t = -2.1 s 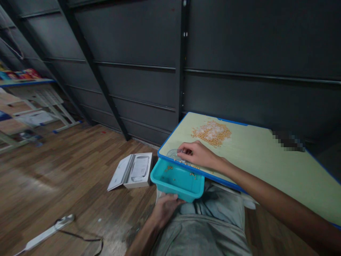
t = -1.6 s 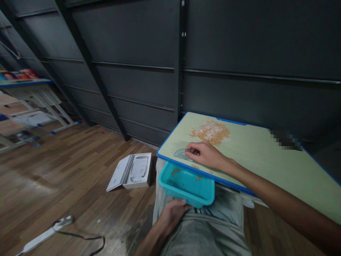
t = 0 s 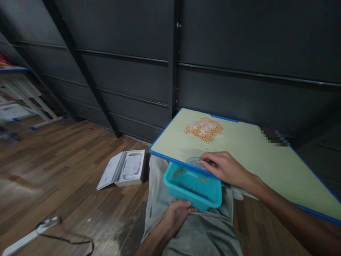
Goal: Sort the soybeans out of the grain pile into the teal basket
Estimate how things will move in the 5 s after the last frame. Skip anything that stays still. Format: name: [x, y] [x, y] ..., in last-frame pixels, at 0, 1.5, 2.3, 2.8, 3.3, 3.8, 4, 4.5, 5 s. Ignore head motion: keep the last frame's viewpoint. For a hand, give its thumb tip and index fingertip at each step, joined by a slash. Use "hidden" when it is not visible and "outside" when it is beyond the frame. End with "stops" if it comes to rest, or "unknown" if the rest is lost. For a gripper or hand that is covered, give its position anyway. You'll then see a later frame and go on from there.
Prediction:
clear plastic protractor: [195, 162] [189, 160] [208, 129] [206, 133] [205, 134] stops
right hand: [203, 164]/[200, 165] [196, 162]/[193, 159] [215, 130]/[212, 129] [210, 133]/[206, 132] [210, 134]/[206, 133] stops

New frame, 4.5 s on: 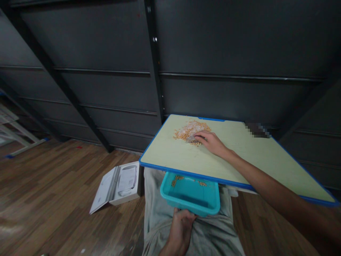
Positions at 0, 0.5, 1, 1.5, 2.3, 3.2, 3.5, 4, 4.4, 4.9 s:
teal plastic basket: [190, 193] [190, 193] [190, 193] [190, 193] [190, 193] [189, 192] [194, 194] [195, 195] [193, 194] [171, 192]
clear plastic protractor: [192, 139] [191, 139] [192, 139] [193, 143] [188, 151] [187, 164] [198, 157] [201, 169] [190, 150] [177, 138]
left hand: [192, 215]/[188, 206] [192, 215]/[187, 204] [191, 217]/[186, 208] [191, 216]/[187, 204] [191, 216]/[186, 207] [190, 215]/[186, 205] [194, 217]/[190, 205] [194, 218]/[191, 205] [193, 217]/[190, 206] [169, 215]/[171, 197]
right hand: [196, 138]/[193, 137] [196, 139]/[192, 138] [195, 139]/[192, 138] [196, 142]/[196, 143] [193, 152]/[192, 152] [191, 164]/[190, 163] [202, 157]/[205, 157] [203, 168]/[206, 167] [193, 148]/[193, 150] [178, 137]/[183, 141]

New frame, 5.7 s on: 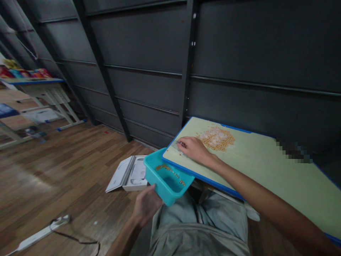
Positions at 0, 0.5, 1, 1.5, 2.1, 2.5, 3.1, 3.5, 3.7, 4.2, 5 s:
teal plastic basket: [168, 178] [167, 177] [178, 190] [214, 208] [213, 207] stops
clear plastic protractor: [176, 146] [187, 145] [197, 144] [216, 138] [211, 140] [210, 143] [209, 142] [207, 144] [207, 144] [206, 146] [205, 147]
left hand: [156, 185]/[165, 180] [156, 177]/[163, 172] [166, 192]/[176, 187] [201, 225]/[207, 201] [201, 226]/[205, 198] [200, 225]/[204, 197] [201, 224]/[205, 198] [201, 224]/[205, 198] stops
right hand: [179, 145]/[179, 147] [166, 159]/[168, 159] [202, 145]/[199, 146] [221, 138]/[217, 140] [215, 141]/[211, 141] [214, 143]/[210, 143] [214, 143]/[210, 144] [212, 144]/[209, 145] [212, 145]/[208, 145] [211, 146]/[207, 146] [210, 147]/[205, 147]

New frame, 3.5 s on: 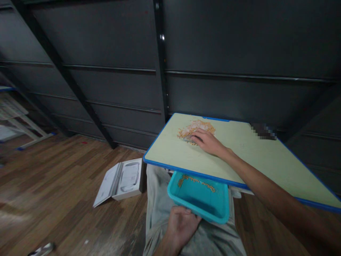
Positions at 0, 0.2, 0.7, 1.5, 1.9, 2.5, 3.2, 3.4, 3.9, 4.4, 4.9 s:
clear plastic protractor: [189, 139] [188, 139] [187, 140] [186, 142] [186, 143] [186, 148] [196, 147] [199, 156] [194, 159] [200, 129] [195, 134]
right hand: [193, 138]/[191, 139] [192, 139]/[190, 139] [192, 140]/[189, 141] [191, 141]/[187, 142] [191, 142]/[186, 143] [192, 147]/[189, 150] [199, 145]/[199, 148] [200, 155]/[200, 156] [195, 157]/[195, 158] [204, 127]/[202, 128] [199, 133]/[196, 135]

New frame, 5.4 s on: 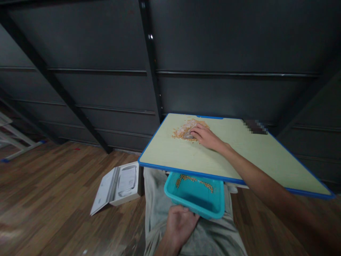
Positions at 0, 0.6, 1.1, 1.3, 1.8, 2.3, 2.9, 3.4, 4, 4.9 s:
clear plastic protractor: [189, 134] [188, 134] [188, 135] [188, 135] [188, 136] [188, 137] [187, 138] [187, 139] [186, 141] [187, 152]
right hand: [192, 133]/[190, 135] [192, 134]/[188, 135] [191, 134]/[188, 135] [191, 134]/[188, 135] [191, 135]/[187, 136] [190, 135]/[187, 136] [190, 136]/[187, 137] [190, 136]/[187, 137] [189, 138]/[187, 140] [187, 150]/[187, 152]

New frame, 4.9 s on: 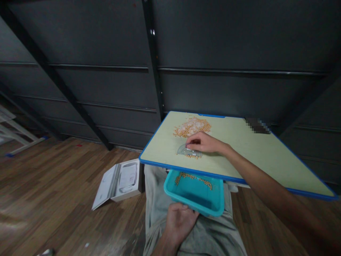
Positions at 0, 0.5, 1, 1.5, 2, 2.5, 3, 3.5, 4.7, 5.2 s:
teal plastic basket: [194, 192] [193, 191] [192, 191] [187, 189] [176, 187] [199, 190] [201, 191] [200, 192] [197, 190] [197, 190]
clear plastic protractor: [188, 150] [189, 158] [186, 159] [183, 157] [172, 160] [199, 149] [200, 163] [197, 132] [198, 129] [196, 132]
left hand: [187, 210]/[186, 192] [186, 209]/[185, 192] [185, 209]/[186, 187] [180, 206]/[183, 189] [170, 205]/[174, 187] [194, 212]/[192, 188] [196, 211]/[194, 187] [194, 210]/[192, 187] [192, 209]/[188, 195] [192, 207]/[190, 189]
right hand: [188, 148]/[188, 150] [189, 156]/[187, 155] [186, 158]/[184, 158] [183, 155]/[181, 156] [172, 157]/[167, 155] [200, 147]/[196, 149] [201, 160]/[197, 161] [198, 130]/[196, 132] [203, 129]/[200, 129] [200, 133]/[196, 133]

